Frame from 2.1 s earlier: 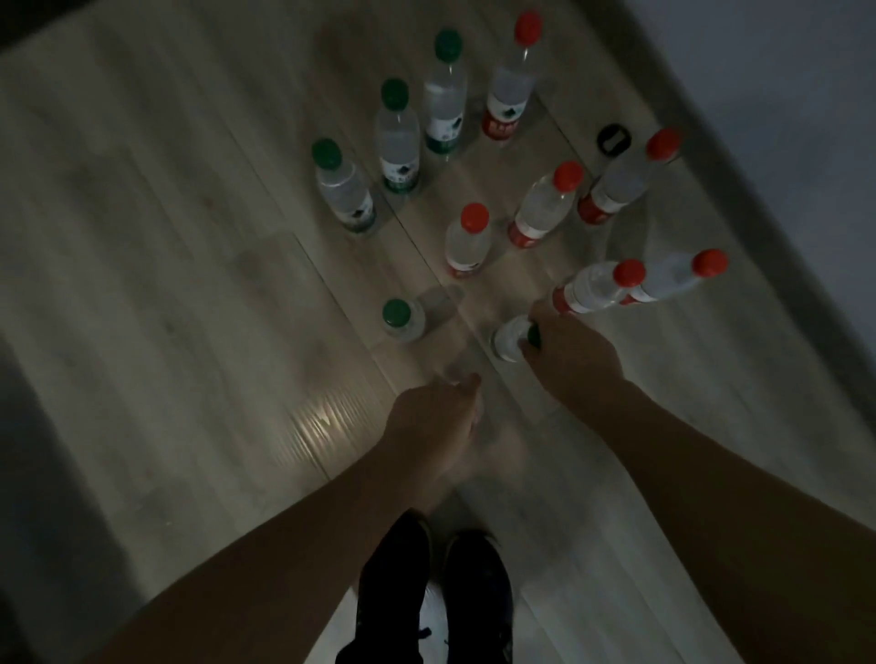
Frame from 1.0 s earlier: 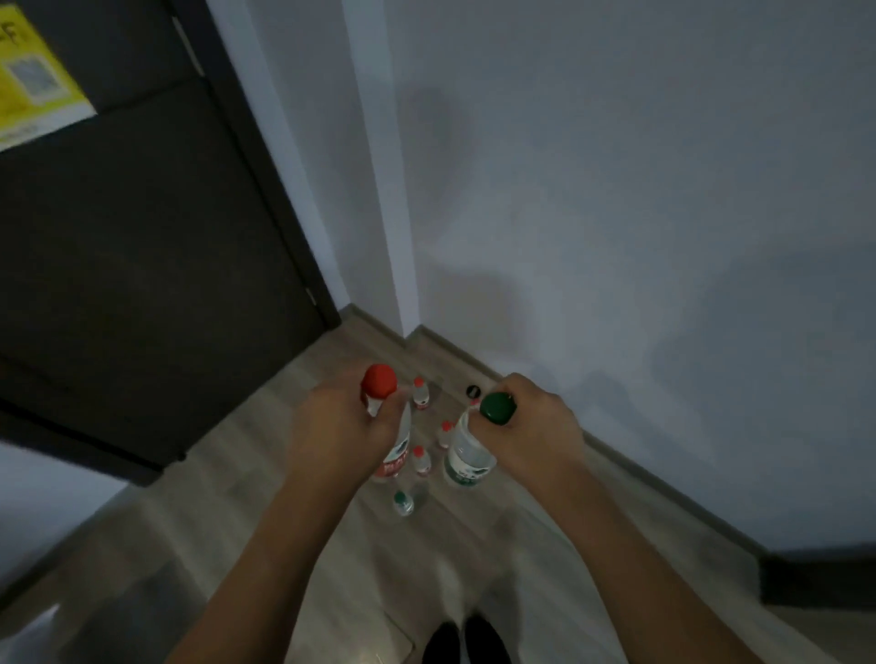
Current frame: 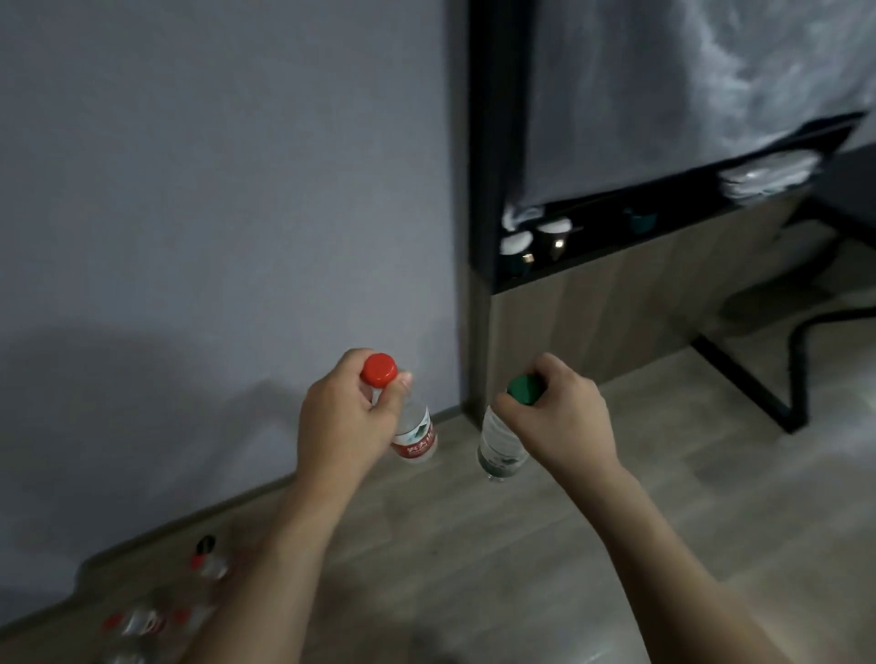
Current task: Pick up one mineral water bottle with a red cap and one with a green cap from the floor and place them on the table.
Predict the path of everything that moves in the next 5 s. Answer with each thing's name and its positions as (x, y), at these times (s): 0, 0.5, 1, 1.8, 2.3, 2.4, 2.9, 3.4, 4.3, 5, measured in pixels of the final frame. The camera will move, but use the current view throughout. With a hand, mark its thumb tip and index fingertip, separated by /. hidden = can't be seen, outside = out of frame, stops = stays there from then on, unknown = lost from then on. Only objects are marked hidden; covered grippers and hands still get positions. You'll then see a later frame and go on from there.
red-capped water bottle: (407, 416) (679, 358) (819, 289) outside outside outside outside outside outside outside
green-capped water bottle: (506, 434) (733, 419) (846, 355) outside outside outside outside outside outside outside
left hand: (404, 375)/(385, 379) (737, 314)/(710, 307) outside/(875, 231) outside outside outside outside outside outside outside
right hand: (502, 398)/(530, 398) (805, 359)/(838, 373) outside outside outside outside outside outside outside outside

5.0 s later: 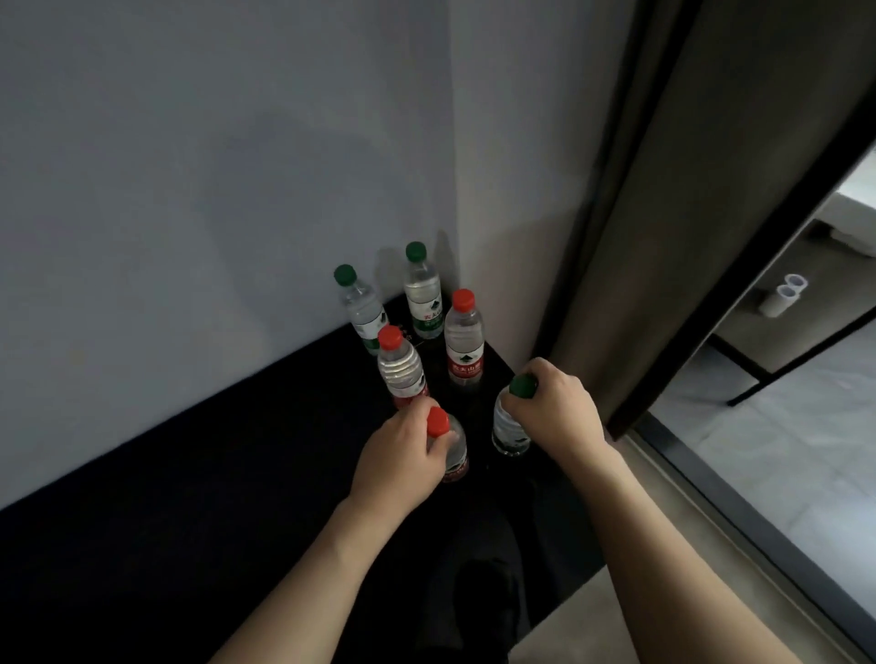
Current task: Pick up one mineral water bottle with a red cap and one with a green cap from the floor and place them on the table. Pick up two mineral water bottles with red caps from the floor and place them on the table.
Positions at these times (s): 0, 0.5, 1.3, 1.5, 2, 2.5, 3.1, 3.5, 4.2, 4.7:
left hand: (453, 433)/(443, 419) (424, 422)/(419, 398) outside outside outside unknown
right hand: (507, 395)/(520, 387) (493, 356)/(520, 322) outside outside outside unknown

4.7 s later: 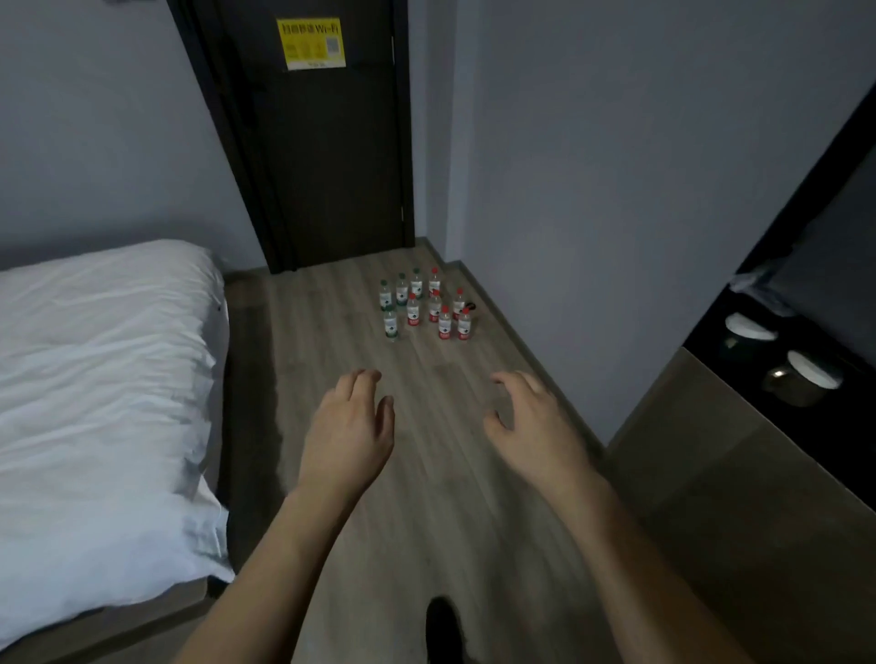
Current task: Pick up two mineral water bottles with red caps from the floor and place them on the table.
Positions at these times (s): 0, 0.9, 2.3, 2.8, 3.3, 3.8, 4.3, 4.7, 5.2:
red-capped water bottle: (445, 323) (445, 323) (445, 323) (445, 323) (443, 310) (431, 198) (434, 159) (485, 165) (550, 217)
red-capped water bottle: (464, 323) (464, 323) (464, 323) (464, 323) (458, 315) (446, 213) (454, 173) (501, 183) (545, 243)
left hand: (388, 397)/(375, 373) (319, 216)/(316, 211) (415, 188)/(417, 187) (444, 301)/(445, 295) (444, 301)/(441, 298) (435, 185)/(432, 180) (442, 135)/(439, 134) (494, 139)/(493, 142) (564, 191)/(564, 188)
right hand: (489, 408)/(491, 371) (376, 227)/(379, 212) (444, 199)/(448, 200) (459, 302)/(466, 299) (457, 305)/(462, 304) (447, 197)/(452, 196) (460, 150)/(466, 153) (508, 160)/(510, 164) (557, 213)/(556, 222)

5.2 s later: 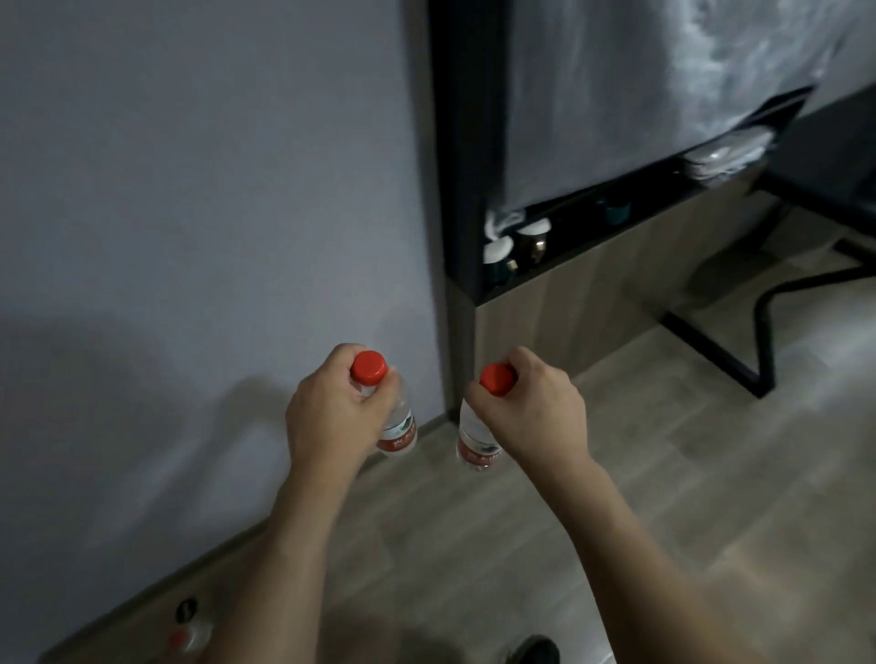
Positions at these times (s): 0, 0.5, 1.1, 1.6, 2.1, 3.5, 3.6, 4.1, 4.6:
red-capped water bottle: (390, 411) (646, 358) (776, 301) (847, 228) outside outside outside outside outside
red-capped water bottle: (483, 422) (749, 398) outside outside outside outside outside outside outside
left hand: (393, 370)/(374, 370) (703, 313)/(684, 308) (869, 243)/(844, 236) outside outside outside outside outside outside
right hand: (478, 388)/(504, 390) (786, 349)/(809, 359) outside outside outside outside outside outside outside

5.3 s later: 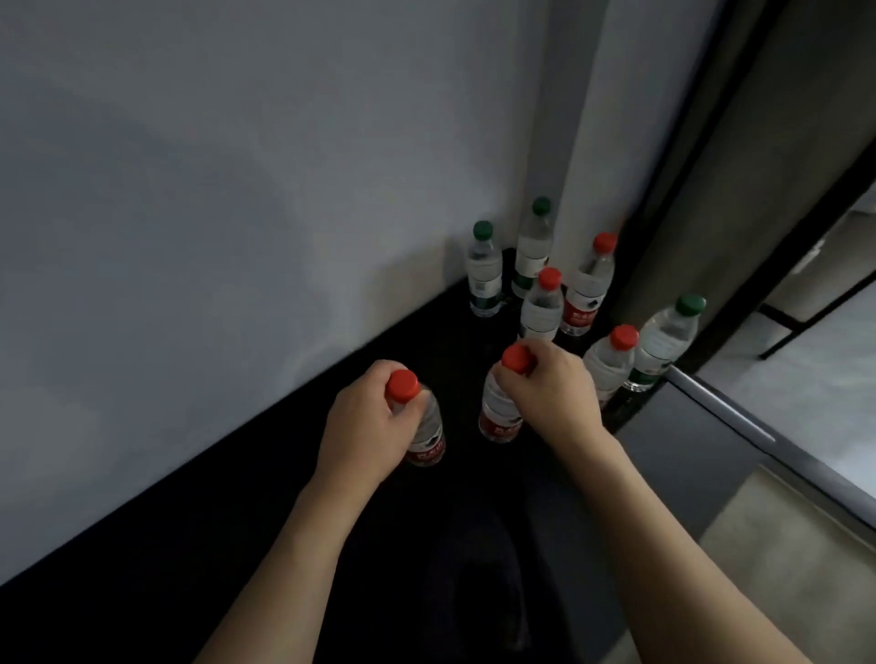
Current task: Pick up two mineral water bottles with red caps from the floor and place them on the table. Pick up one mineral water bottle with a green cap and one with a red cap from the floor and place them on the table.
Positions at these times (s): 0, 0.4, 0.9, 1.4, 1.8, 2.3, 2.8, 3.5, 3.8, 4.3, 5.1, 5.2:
red-capped water bottle: (420, 422) (418, 381) (418, 378) (423, 363) (423, 363) (423, 363) hidden hidden hidden hidden hidden hidden
red-capped water bottle: (505, 397) (469, 339) (461, 337) (471, 314) (471, 314) hidden hidden hidden hidden hidden hidden hidden
left hand: (429, 395)/(416, 385) (425, 343)/(417, 330) (424, 334)/(417, 319) (351, 380)/(324, 356) (135, 557)/(95, 535) outside unknown
right hand: (498, 366)/(509, 362) (462, 300)/(468, 296) (450, 303)/(457, 288) (409, 333)/(421, 292) (231, 492)/(220, 435) outside unknown

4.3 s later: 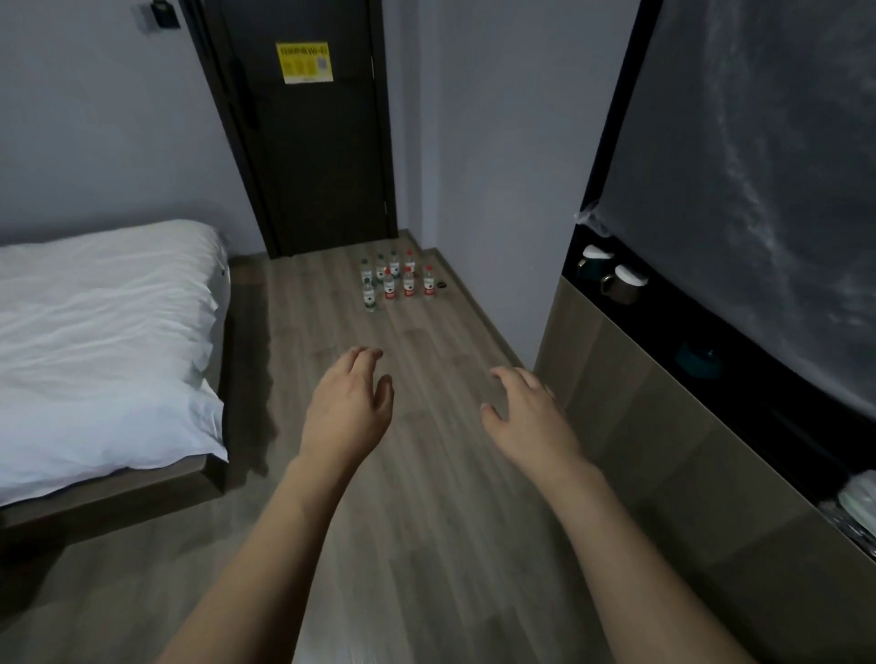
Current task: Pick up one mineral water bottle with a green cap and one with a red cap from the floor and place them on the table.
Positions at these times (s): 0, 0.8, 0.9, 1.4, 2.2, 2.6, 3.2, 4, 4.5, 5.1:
green-capped water bottle: (370, 294) (370, 294) (370, 294) (370, 294) (370, 294) (370, 294) (370, 294) hidden hidden (359, 169)
red-capped water bottle: (390, 285) (390, 285) (390, 285) (390, 285) (390, 285) (390, 285) (390, 285) (390, 285) (388, 280) (382, 176)
left hand: (385, 377)/(376, 350) (394, 247)/(386, 235) (388, 242)/(380, 232) (347, 191)/(344, 184) (336, 153)/(333, 148) (327, 142)/(325, 139) (327, 129)/(327, 127) (371, 259)/(370, 259) (368, 273)/(370, 273) (360, 154)/(357, 154)
right hand: (487, 404)/(494, 369) (453, 258)/(458, 242) (445, 252)/(449, 236) (392, 193)/(396, 182) (371, 159)/(375, 154) (358, 148)/(362, 143) (351, 133)/(356, 131) (382, 259)/(386, 256) (384, 266)/(387, 266) (380, 156)/(382, 156)

